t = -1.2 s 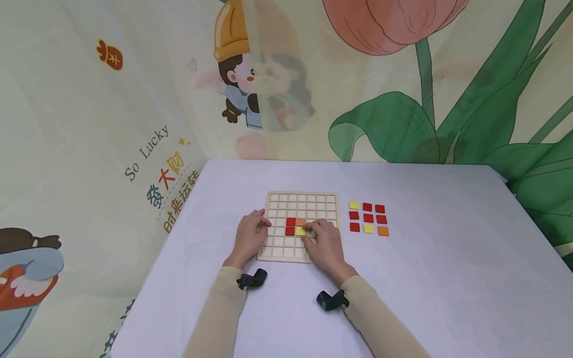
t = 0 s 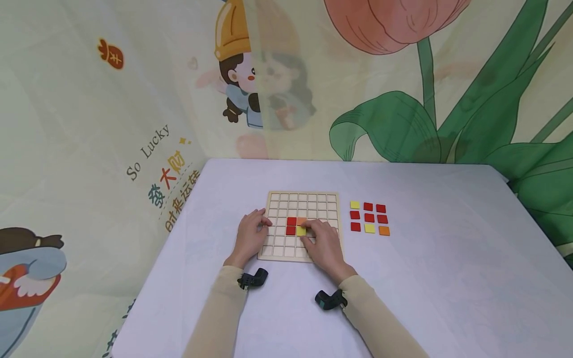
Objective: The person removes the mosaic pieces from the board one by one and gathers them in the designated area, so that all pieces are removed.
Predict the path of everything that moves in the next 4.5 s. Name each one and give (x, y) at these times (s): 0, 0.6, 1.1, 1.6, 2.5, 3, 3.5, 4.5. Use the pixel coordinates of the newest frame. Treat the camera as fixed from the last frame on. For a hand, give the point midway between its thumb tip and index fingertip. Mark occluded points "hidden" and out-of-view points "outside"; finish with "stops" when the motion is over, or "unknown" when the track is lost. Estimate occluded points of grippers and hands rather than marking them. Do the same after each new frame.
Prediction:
yellow square mosaic tile: (301, 231) (301, 230) (308, 224) (312, 225) (334, 232) (352, 235) (357, 237) (357, 238)
right hand: (300, 232) (301, 231) (308, 224) (313, 225) (335, 232) (352, 234) (358, 238) (357, 240)

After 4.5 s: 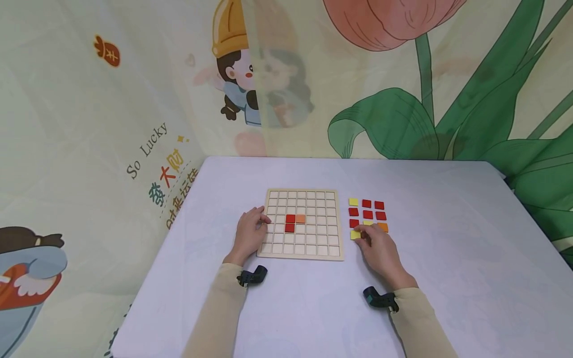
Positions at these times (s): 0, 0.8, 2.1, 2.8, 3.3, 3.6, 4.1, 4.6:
right hand: (355, 237) (355, 237) (350, 230) (324, 238) (314, 237) (309, 234) (306, 224) (301, 222)

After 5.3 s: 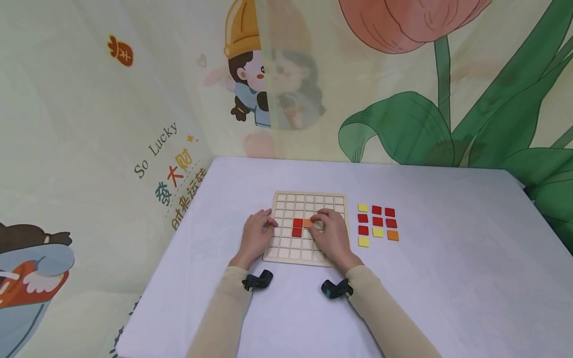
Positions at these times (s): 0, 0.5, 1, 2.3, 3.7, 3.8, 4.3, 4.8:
orange square mosaic tile: (307, 224) (307, 224) (307, 223) (307, 224) (313, 219) (313, 220) (317, 223) (320, 228)

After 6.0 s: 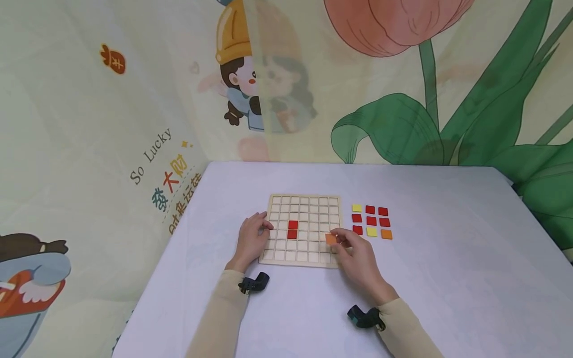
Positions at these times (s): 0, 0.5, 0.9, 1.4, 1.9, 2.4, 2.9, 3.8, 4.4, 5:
orange square mosaic tile: (330, 239) (334, 242) (344, 242) (363, 237) (372, 238) (376, 244) stops
right hand: (330, 240) (334, 241) (344, 243) (364, 238) (373, 239) (376, 244) (373, 246) (374, 244) (374, 243) (351, 243)

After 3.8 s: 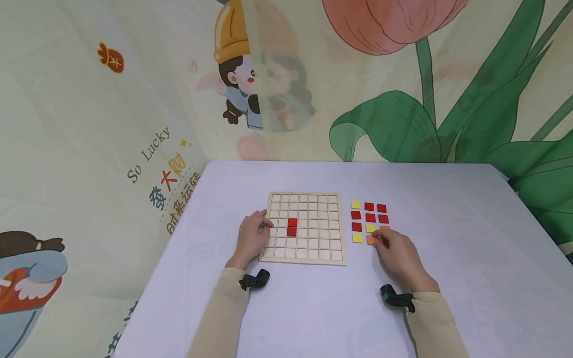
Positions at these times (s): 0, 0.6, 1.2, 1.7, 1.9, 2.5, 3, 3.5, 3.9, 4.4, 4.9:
right hand: (372, 241) (373, 240) (350, 240) (329, 245) (320, 250) (312, 241) (300, 234) (298, 228) (290, 231) stops

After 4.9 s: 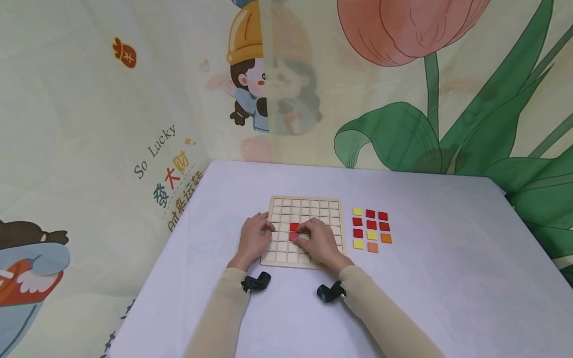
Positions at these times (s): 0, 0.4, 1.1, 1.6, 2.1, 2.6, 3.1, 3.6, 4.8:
red square mosaic tile: (294, 236) (293, 237) (297, 236) (302, 242) (312, 253) (323, 251) (340, 246) (362, 246) (388, 247)
right hand: (293, 237) (292, 237) (295, 238) (299, 243) (309, 254) (320, 252) (338, 247) (360, 248) (389, 248)

